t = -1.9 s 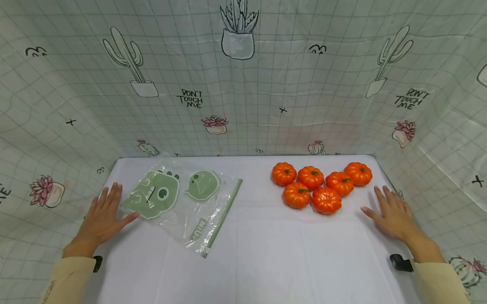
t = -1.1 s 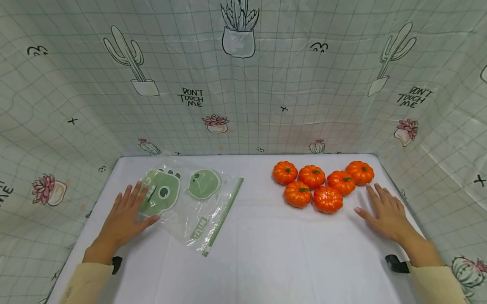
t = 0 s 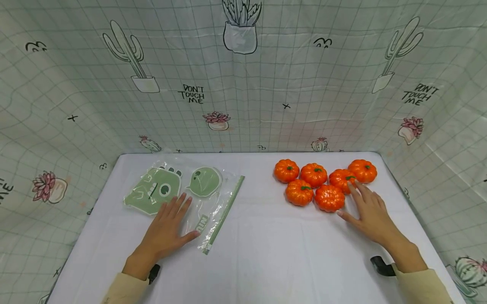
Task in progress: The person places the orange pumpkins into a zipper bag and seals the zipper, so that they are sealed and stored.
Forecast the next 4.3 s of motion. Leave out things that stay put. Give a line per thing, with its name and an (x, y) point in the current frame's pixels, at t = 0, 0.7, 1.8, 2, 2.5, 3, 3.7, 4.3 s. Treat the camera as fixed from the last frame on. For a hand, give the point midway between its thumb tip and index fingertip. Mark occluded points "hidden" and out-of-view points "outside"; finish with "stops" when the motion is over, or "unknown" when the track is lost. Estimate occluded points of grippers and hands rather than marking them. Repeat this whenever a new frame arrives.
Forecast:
left hand: (197, 214) (215, 223) (224, 229) (223, 230) (220, 228) (219, 227) stops
right hand: (342, 197) (332, 198) (327, 200) stops

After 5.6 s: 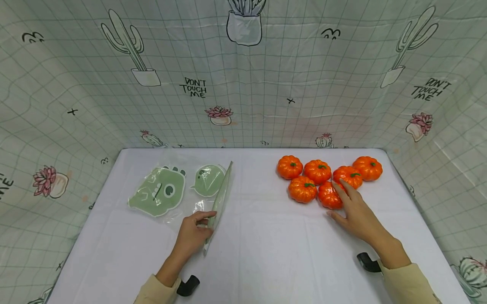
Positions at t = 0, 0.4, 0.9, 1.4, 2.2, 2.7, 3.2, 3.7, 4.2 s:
left hand: (217, 221) (217, 220) (214, 218) (209, 211) (211, 208) (211, 209) stops

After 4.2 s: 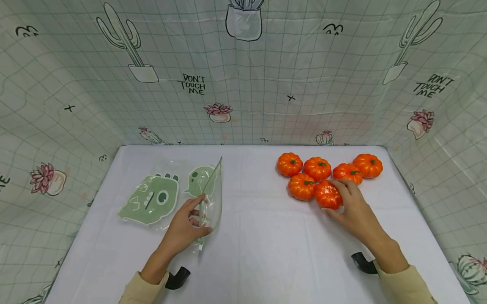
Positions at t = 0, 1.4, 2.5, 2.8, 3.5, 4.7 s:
clear zipper bag with green dinosaur print: (179, 202) (181, 204) (187, 208) stops
small orange pumpkin: (329, 195) (289, 200) (257, 207) (252, 209) (243, 211) (240, 211)
left hand: (211, 210) (218, 213) (225, 214) (227, 214) (228, 215) (234, 214)
right hand: (328, 196) (290, 202) (258, 209) (253, 211) (245, 213) (239, 212)

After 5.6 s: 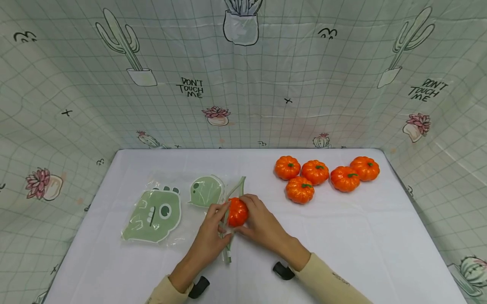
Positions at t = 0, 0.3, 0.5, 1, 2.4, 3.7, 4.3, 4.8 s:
clear zipper bag with green dinosaur print: (185, 215) (185, 215) (185, 215) (184, 216) (174, 201) stops
small orange pumpkin: (237, 212) (237, 212) (234, 212) (226, 209) (204, 201) (209, 199) stops
left hand: (234, 217) (233, 217) (233, 216) (233, 215) (210, 215) (211, 213) stops
right hand: (239, 213) (242, 213) (239, 212) (233, 210) (245, 205) (278, 198) (297, 190) (306, 190)

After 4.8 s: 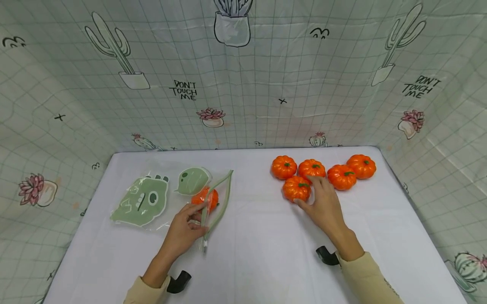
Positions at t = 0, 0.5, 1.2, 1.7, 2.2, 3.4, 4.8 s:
small orange pumpkin: (205, 200) (205, 200) (205, 200) (205, 200) (208, 200) (205, 204) (192, 198)
small orange pumpkin: (297, 189) (297, 189) (294, 190) (288, 190) (260, 197) (230, 210) (219, 203)
left hand: (211, 215) (212, 214) (213, 215) (213, 215) (216, 215) (225, 217) (223, 217)
right hand: (303, 189) (302, 190) (297, 191) (290, 190) (263, 198) (230, 211) (227, 204)

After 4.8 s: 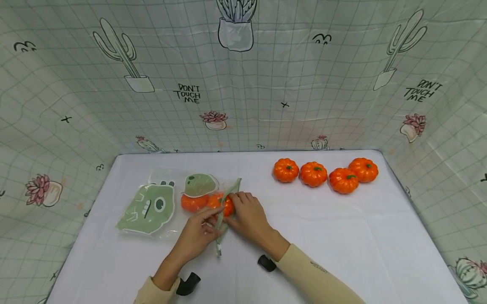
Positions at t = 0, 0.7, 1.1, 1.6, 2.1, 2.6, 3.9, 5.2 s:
clear zipper bag with green dinosaur print: (180, 210) (177, 207) (176, 199) stops
small orange pumpkin: (195, 199) (188, 195) (187, 188) stops
small orange pumpkin: (221, 205) (213, 200) (211, 194) stops
small orange pumpkin: (285, 171) (285, 171) (285, 171) (285, 171) (287, 170) (286, 171) (270, 183) (238, 206)
left hand: (225, 219) (220, 216) (218, 211) (215, 211) (215, 211) (214, 211) (216, 212) (218, 212)
right hand: (229, 206) (230, 200) (256, 190) (287, 173) (288, 168) (284, 170) (271, 184) (239, 207)

